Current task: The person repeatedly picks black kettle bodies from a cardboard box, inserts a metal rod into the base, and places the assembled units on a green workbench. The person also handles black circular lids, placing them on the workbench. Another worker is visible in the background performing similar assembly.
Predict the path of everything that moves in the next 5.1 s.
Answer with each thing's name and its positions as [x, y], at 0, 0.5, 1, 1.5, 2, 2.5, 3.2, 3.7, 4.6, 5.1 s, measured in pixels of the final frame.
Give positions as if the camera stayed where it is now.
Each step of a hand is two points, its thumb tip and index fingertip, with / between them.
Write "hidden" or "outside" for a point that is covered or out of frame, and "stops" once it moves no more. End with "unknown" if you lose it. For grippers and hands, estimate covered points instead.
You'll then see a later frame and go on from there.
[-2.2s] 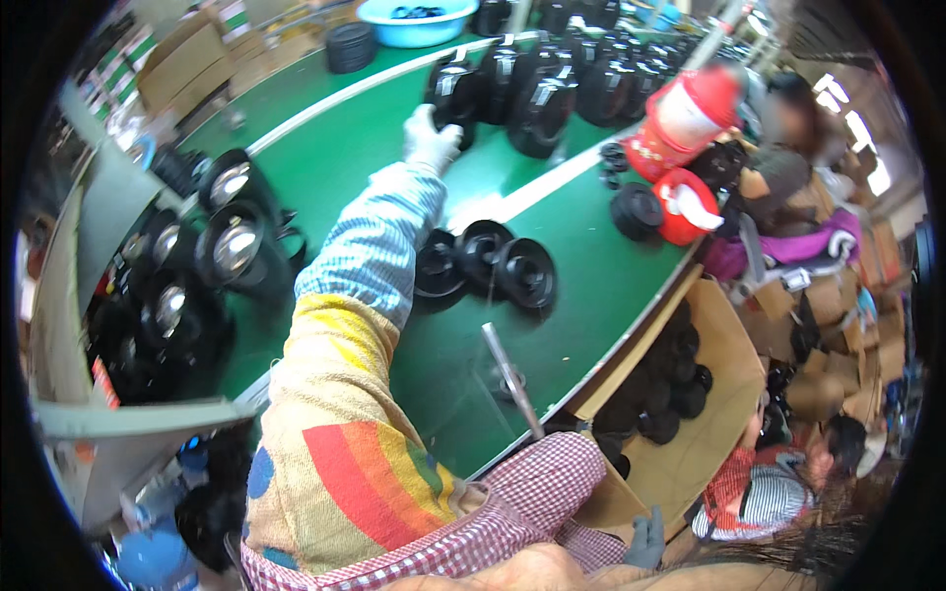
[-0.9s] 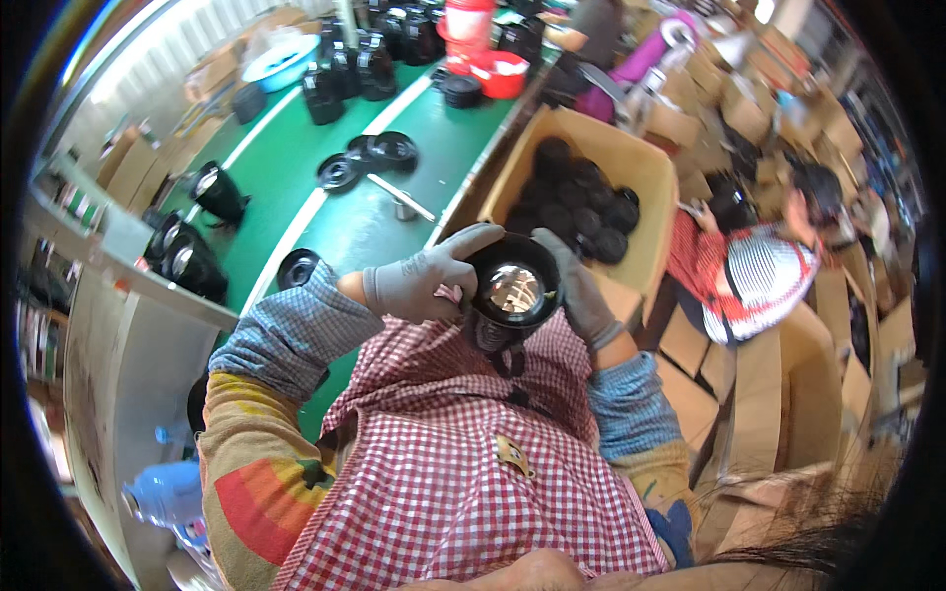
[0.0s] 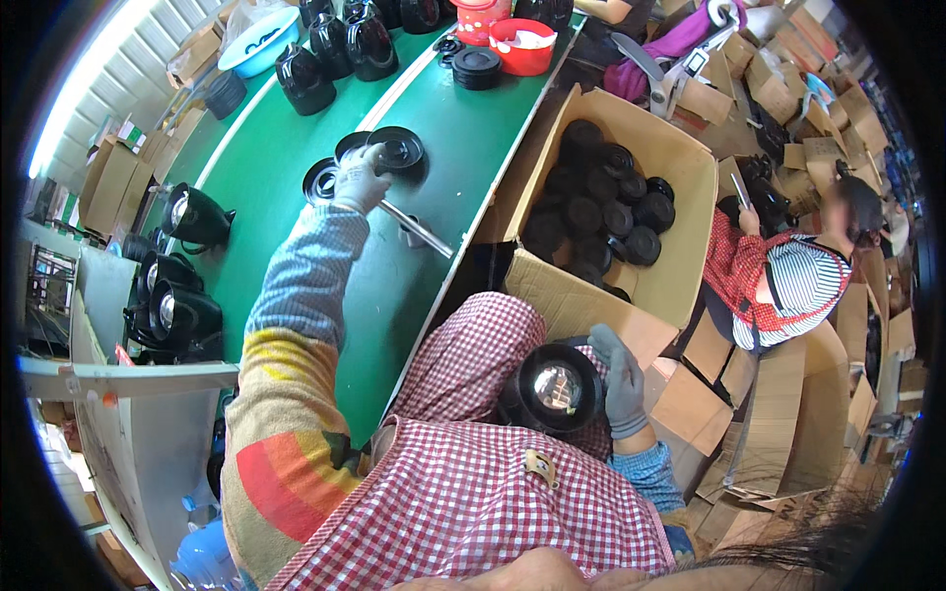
black kettle body: [550, 390] [550, 390] [550, 390] [538, 411] [554, 405] [571, 380] [573, 381] [547, 384] [555, 356] [559, 344]
black kettle body: [168, 281] [168, 281] [168, 281] [168, 281] [168, 281] [164, 287] [166, 255] [243, 233] [602, 192] [598, 221]
black round lid: [395, 151] [522, 206] [583, 362] [559, 395] [556, 395] [568, 367] [568, 366] [558, 362] [614, 322] [611, 305]
left hand: [385, 181]/[386, 149] [472, 235]/[474, 234] [544, 330]/[569, 325] [545, 369]/[557, 374] [538, 371]/[551, 363] [167, 289]/[157, 264] [171, 281]/[178, 258] [211, 188]/[224, 174] [615, 224]/[618, 222] [632, 235]/[619, 230]
right hand: [611, 351]/[598, 330] [619, 285]/[610, 257] [594, 390]/[598, 343] [576, 408]/[567, 392] [585, 392]/[572, 384] [595, 370]/[580, 369] [582, 364]/[571, 358] [573, 379]/[561, 354] [600, 361]/[601, 330] [595, 344]/[589, 318]

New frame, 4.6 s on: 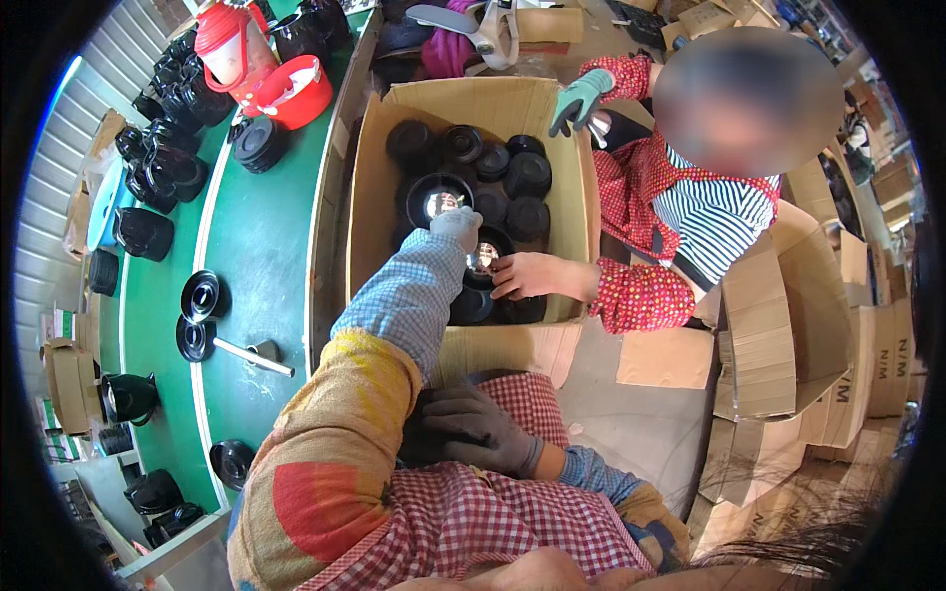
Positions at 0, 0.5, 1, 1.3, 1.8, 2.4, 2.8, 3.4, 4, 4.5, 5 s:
black kettle body: [426, 431] [429, 405] [413, 400] [399, 406] [389, 470] [392, 492] [398, 472] [390, 480] [397, 474] [372, 476] [392, 468]
black kettle body: [439, 205] [456, 232] [464, 238] [454, 239] [448, 257] stops
black round lid: [432, 418] [437, 390] [420, 384] [400, 395] [381, 443] [391, 463] [397, 449] [382, 455] [395, 449] hidden hidden
left hand: [467, 233]/[473, 227] [498, 231]/[487, 227] [497, 219]/[498, 226] [431, 243]/[437, 233] [351, 446]/[370, 420] [374, 466]/[385, 424] [384, 436]/[401, 403] [381, 466]/[365, 389] [389, 447]/[380, 380] [435, 398]/[435, 382] [439, 403]/[445, 388]
right hand: [446, 449]/[431, 421] [441, 426]/[425, 402] [427, 416]/[412, 389] [417, 419]/[403, 393] [414, 472]/[399, 413] [415, 425]/[400, 371] [419, 434]/[401, 379] [397, 480]/[383, 429] [407, 501]/[392, 443] [377, 509]/[334, 464] [402, 496]/[354, 463]

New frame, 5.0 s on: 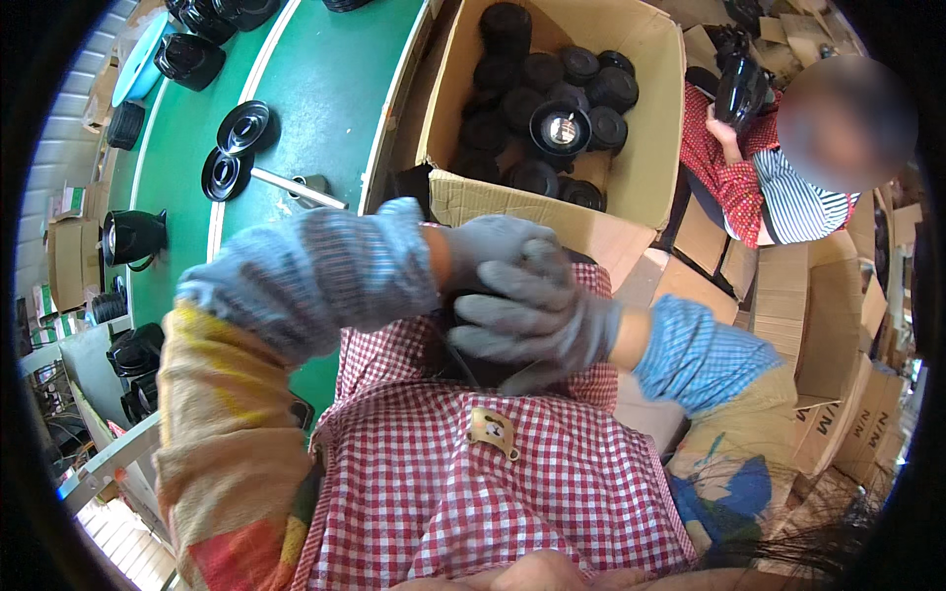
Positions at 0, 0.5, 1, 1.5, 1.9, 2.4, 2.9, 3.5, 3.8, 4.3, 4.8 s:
black kettle body: [480, 347] [461, 342] [489, 373] stops
metal T-handle wrench: [303, 191] [303, 191] [303, 191] [432, 216] [514, 312] [523, 341] [487, 281] [489, 311] [500, 306] [526, 283] [548, 219]
left hand: [546, 279]/[549, 265] [548, 264]/[542, 258] [360, 218]/[368, 175] [370, 250]/[368, 229] [475, 356]/[473, 326] [497, 386]/[491, 361] [502, 251]/[492, 250] [582, 414]/[591, 390] [589, 391]/[591, 376] [512, 403]/[502, 388] [387, 310]/[409, 273]
right hand: [499, 383]/[453, 331] [471, 375]/[442, 304] [553, 373]/[540, 278] [492, 319]/[485, 227] [543, 344]/[518, 299] [551, 362]/[515, 321] [488, 430]/[446, 320] [600, 288]/[497, 296] [465, 265]/[449, 285] [533, 246]/[538, 262] [592, 226]/[585, 218]

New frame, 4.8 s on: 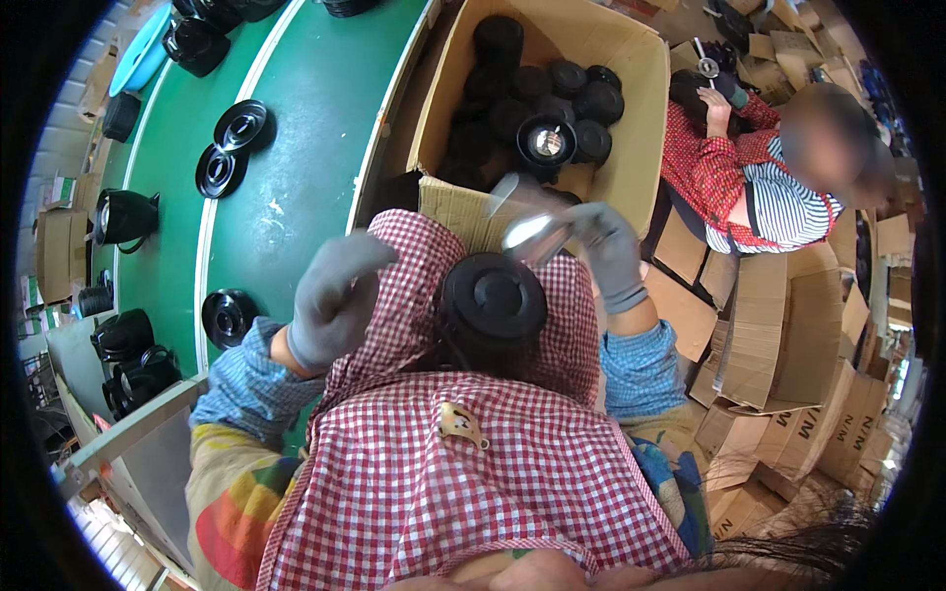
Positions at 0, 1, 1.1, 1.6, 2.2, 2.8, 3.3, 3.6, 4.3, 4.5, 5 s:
black kettle body: [489, 316] [231, 102] [212, 99] [188, 86] [175, 90] stops
black kettle body: [126, 219] [126, 219] [126, 219] [126, 219] [132, 212] [215, 188] [498, 333] [509, 343] [491, 337] stops
black round lid: [497, 297] [277, 128] [256, 121] hidden hidden hidden hidden hidden hidden hidden hidden
black round lid: [242, 126] [242, 126] [242, 126] [242, 126] [242, 126] [242, 126] [242, 126] [242, 126] [280, 103] [448, 209] [533, 327]
metal T-handle wrench: [532, 222] [573, 243] [569, 235] [578, 240] [319, 198] [287, 223] stops
left hand: [379, 301]/[402, 266] [213, 167]/[212, 151] [194, 149]/[193, 139] [191, 87]/[188, 95] [132, 243]/[122, 227] [218, 266]/[191, 256] [486, 400]/[493, 382] [480, 408]/[495, 384] [272, 150]/[273, 139] [404, 252]/[421, 240] [485, 266]/[520, 284]
right hand: [573, 228]/[567, 222] [590, 259]/[577, 264] [587, 258]/[575, 263] [555, 235]/[549, 241] [373, 214]/[378, 206] [402, 188]/[401, 146] [529, 300]/[514, 280] [536, 289]/[514, 274] [580, 233]/[558, 199] [523, 236]/[511, 180] [571, 366]/[574, 309]

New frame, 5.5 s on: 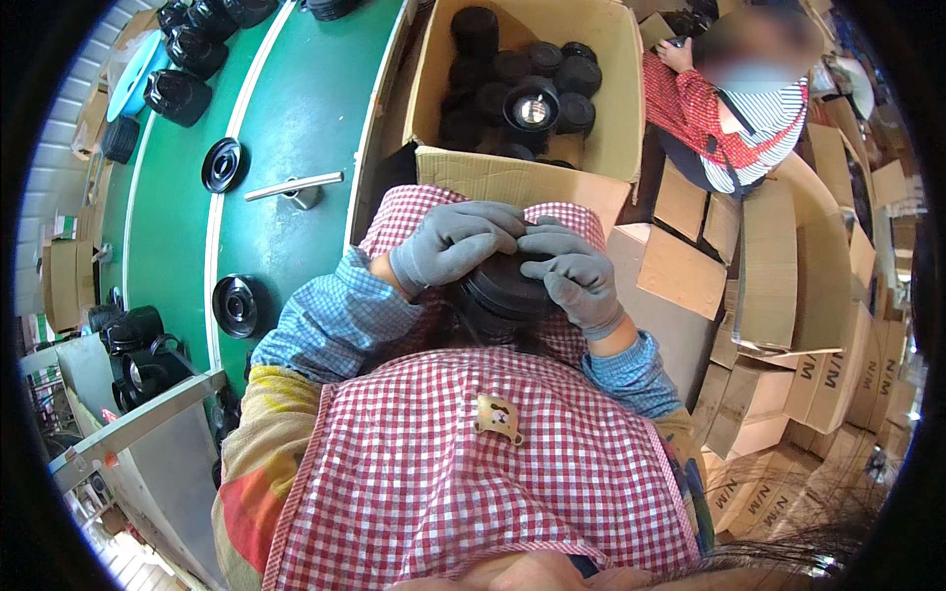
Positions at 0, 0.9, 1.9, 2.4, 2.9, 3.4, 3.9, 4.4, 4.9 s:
black kettle body: [495, 303] [493, 297] [506, 295] [490, 296] [464, 312] [499, 292] [495, 302] [500, 284] [500, 284]
black round lid: [508, 275] [500, 265] [518, 267] [502, 267] [505, 264] [509, 262] [502, 272] [503, 250] [503, 250]
metal T-handle wrench: [297, 188] [297, 188] [297, 188] [297, 188] [297, 188] [297, 188] [297, 188] [297, 188] [489, 193]
left hand: [492, 238]/[509, 250] [487, 246]/[507, 204] [514, 311]/[522, 214] [512, 219]/[514, 202] [561, 213]/[552, 208] [528, 247]/[550, 230] [528, 236]/[542, 238] [268, 195]/[269, 152] [438, 209]/[433, 187]
right hand: [542, 282]/[529, 277] [537, 273]/[524, 235] [542, 293]/[530, 225] [501, 330]/[476, 230] [454, 346]/[415, 282] [529, 294]/[492, 243] [520, 325]/[465, 285] [565, 221]/[572, 171] [533, 208]/[512, 150]

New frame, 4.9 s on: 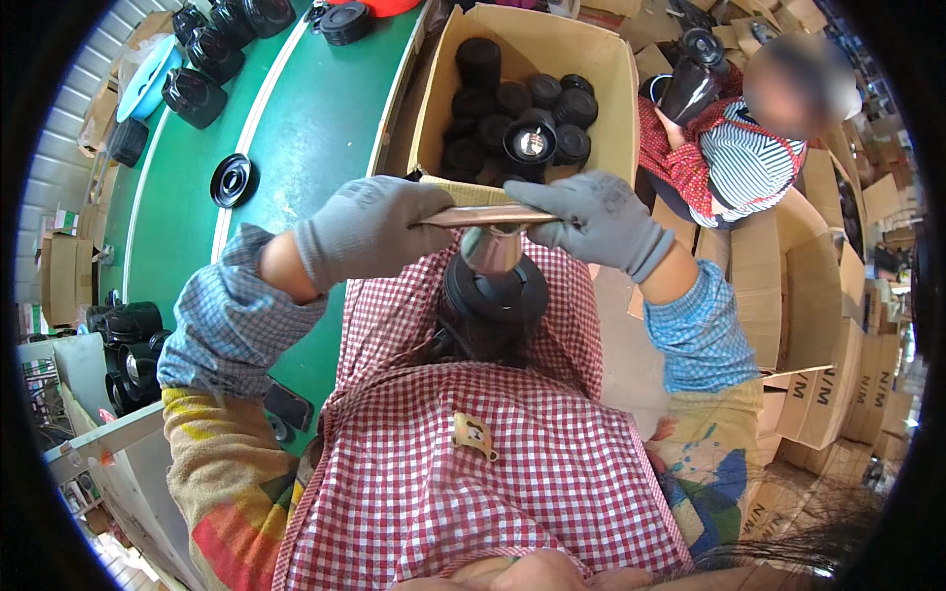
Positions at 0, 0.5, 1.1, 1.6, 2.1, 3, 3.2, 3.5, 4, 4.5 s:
metal T-handle wrench: [491, 225] [510, 263] [518, 267] [518, 235] [503, 236] [541, 240] [516, 252] [512, 272] [509, 269] [597, 231]
left hand: [444, 237]/[440, 218] [472, 270]/[465, 256] [487, 274]/[465, 273] [494, 176]/[497, 172] [578, 336]/[574, 317] [505, 289]/[484, 297] [492, 251]/[499, 207] [492, 303]/[486, 281] [472, 262]/[493, 251] [432, 355]/[439, 348]
right hand: [530, 240]/[513, 186] [541, 273]/[521, 240] [546, 297]/[493, 219] [566, 222]/[480, 201] [592, 185]/[482, 192] [542, 283]/[551, 251] [528, 272]/[532, 245] [531, 299]/[525, 263] [506, 282]/[514, 257] [601, 234]/[594, 240]

